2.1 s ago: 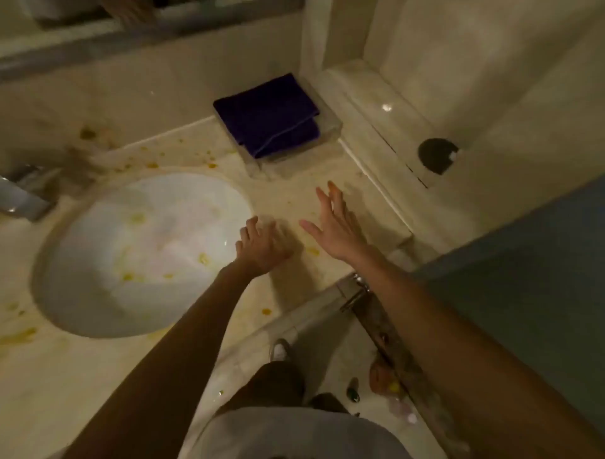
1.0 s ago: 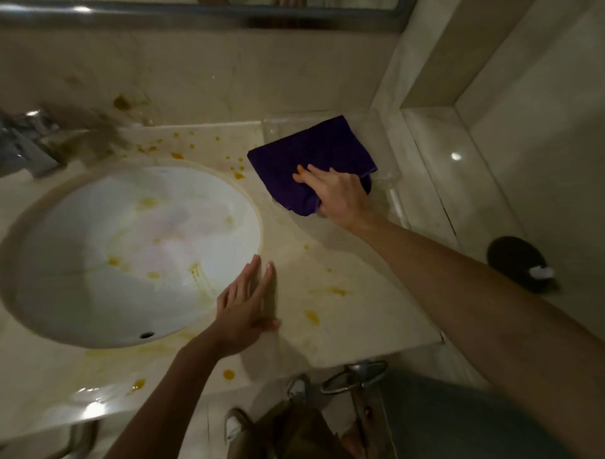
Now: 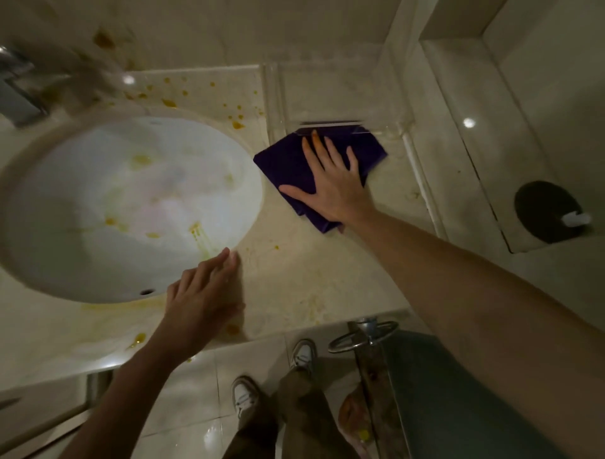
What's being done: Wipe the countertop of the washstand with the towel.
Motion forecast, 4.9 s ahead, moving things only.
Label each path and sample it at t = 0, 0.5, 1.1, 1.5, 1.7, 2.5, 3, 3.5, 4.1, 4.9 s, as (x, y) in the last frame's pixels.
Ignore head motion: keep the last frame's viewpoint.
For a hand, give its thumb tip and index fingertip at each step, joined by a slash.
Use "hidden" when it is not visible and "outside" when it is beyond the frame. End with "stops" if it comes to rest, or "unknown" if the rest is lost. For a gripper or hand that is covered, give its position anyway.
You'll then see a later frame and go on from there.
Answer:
purple towel: (319, 170) (375, 269) (386, 222) (268, 278) (163, 321) (156, 317) (118, 336) outside outside outside
left hand: (241, 307)/(233, 253) (242, 308)/(236, 254) (243, 306)/(235, 255) (171, 289)/(182, 263) (81, 309)/(80, 282) (21, 380)/outside outside outside outside outside
right hand: (287, 185)/(310, 144) (338, 296)/(363, 249) (351, 238)/(380, 194) (226, 297)/(259, 247) (123, 345)/(149, 287) (125, 358)/(137, 302) (113, 375)/(97, 324) outside outside outside

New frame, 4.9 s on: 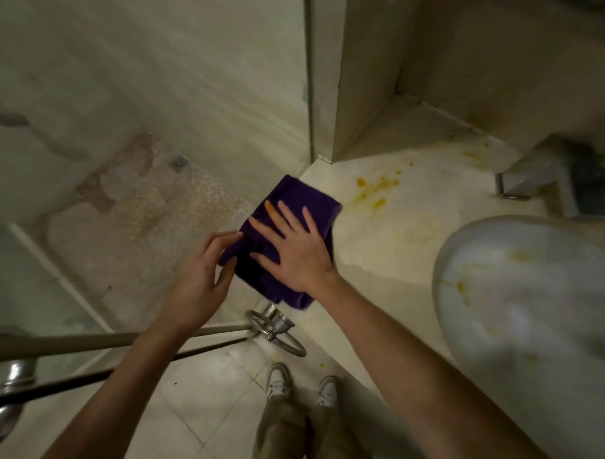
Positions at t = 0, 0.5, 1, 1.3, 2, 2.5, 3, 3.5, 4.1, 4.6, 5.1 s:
purple towel: (284, 238) (376, 303) (385, 182) (397, 152) (430, 174) (419, 131) (443, 188) (431, 199) (422, 206) (458, 112) (508, 92)
left hand: (237, 262)/(243, 236) (301, 274)/(301, 250) (347, 245)/(337, 211) (348, 248)/(339, 212) (376, 226)/(370, 189) stops
right hand: (257, 253)/(258, 218) (347, 309)/(366, 270) (360, 182)/(370, 158) (369, 149)/(385, 128) (402, 171)/(410, 146) (400, 134)/(398, 111) (412, 181)/(442, 152) (399, 194)/(427, 166) (423, 170)/(435, 149) (443, 136)/(443, 100) (492, 113)/(461, 89)

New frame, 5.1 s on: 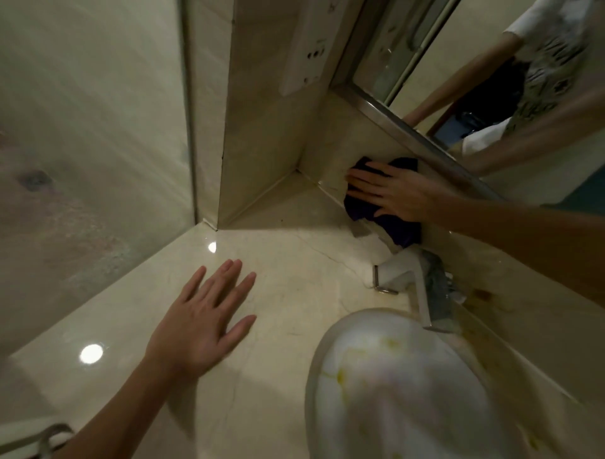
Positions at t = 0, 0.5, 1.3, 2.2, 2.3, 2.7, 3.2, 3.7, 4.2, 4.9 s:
purple towel: (384, 197) (326, 175) (464, 256) (522, 316) (513, 308) (448, 318) (464, 335) (498, 364) (527, 417) (520, 396)
left hand: (251, 315)/(253, 271) (252, 313)/(252, 269) (253, 316)/(256, 272) (335, 328)/(338, 292) (343, 328)/(345, 290) (340, 328)/(345, 291) stops
right hand: (372, 211)/(349, 185) (318, 171)/(312, 165) (460, 265)/(429, 252) (529, 314)/(501, 296) (518, 303)/(491, 288) (439, 309)/(439, 295) (441, 335)/(456, 312) (476, 342)/(497, 339) (499, 405)/(530, 395) (495, 386)/(521, 372)

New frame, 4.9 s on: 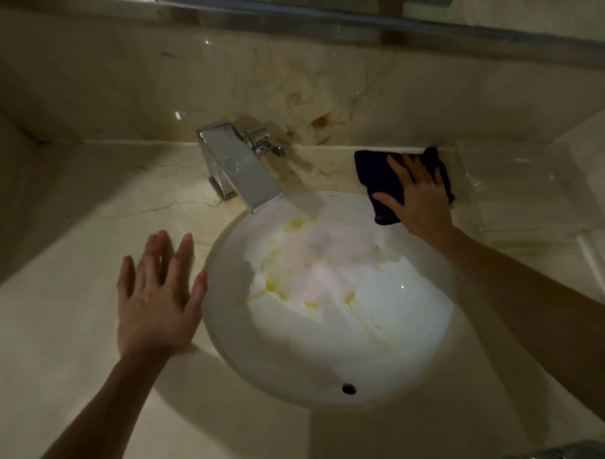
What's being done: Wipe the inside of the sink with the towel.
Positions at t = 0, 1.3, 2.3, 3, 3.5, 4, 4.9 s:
purple towel: (402, 184) (253, 266) (326, 260) (242, 300) (364, 261) (254, 311) (401, 318)
right hand: (380, 192)/(395, 162) (261, 283)/(242, 270) (328, 277)/(315, 258) (236, 327)/(221, 291) (366, 282)/(351, 260) (251, 342)/(235, 309) (401, 340)/(383, 329)

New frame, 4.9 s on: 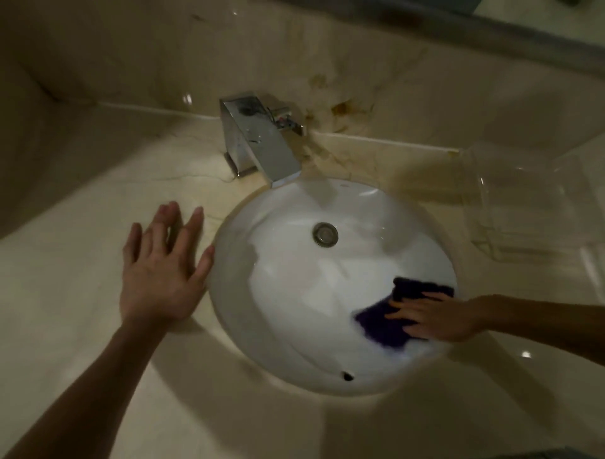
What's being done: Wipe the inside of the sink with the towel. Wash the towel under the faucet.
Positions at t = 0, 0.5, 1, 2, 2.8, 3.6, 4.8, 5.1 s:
purple towel: (402, 312) (274, 240) (286, 245) (287, 242) (303, 233) (274, 235) (294, 219) (283, 231)
left hand: (211, 247)/(196, 208) (210, 244)/(196, 206) (213, 244)/(198, 206) (269, 246)/(260, 223) (285, 225)/(287, 218) (255, 223)/(247, 205) (280, 235)/(277, 209) (260, 243)/(270, 216)
right hand: (399, 334)/(381, 323) (266, 267)/(257, 240) (310, 145)/(313, 123) (280, 225)/(302, 214) (315, 231)/(314, 194) (274, 230)/(275, 200) (306, 231)/(307, 210) (312, 223)/(293, 216)

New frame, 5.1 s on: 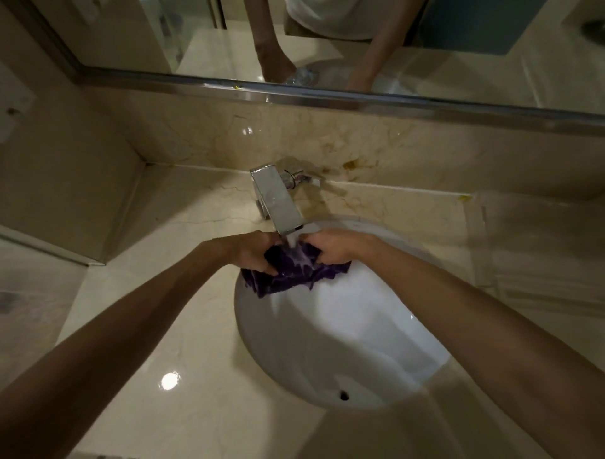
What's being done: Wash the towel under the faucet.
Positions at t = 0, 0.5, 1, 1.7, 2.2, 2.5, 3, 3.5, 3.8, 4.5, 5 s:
purple towel: (293, 266) (279, 260) (313, 252) (320, 261) (317, 280) (302, 281) (274, 273) (260, 257) (281, 252) (334, 265) (331, 293)
left hand: (276, 274)/(287, 252) (259, 281)/(277, 255) (304, 280)/(297, 263) (285, 257)/(296, 245) (292, 278)/(309, 247) (293, 297)/(294, 298) (277, 306)/(275, 295) (233, 267)/(242, 243) (267, 258)/(272, 231) (314, 263)/(311, 242) unknown
right hand: (321, 259)/(307, 252) (316, 251)/(312, 250) (333, 265)/(324, 241) (314, 253)/(307, 262) (311, 305)/(311, 286) (319, 268)/(314, 263) (304, 269)/(310, 264) (287, 275)/(298, 269) (312, 274)/(304, 251) (338, 267)/(332, 267) (317, 271)/(291, 277)

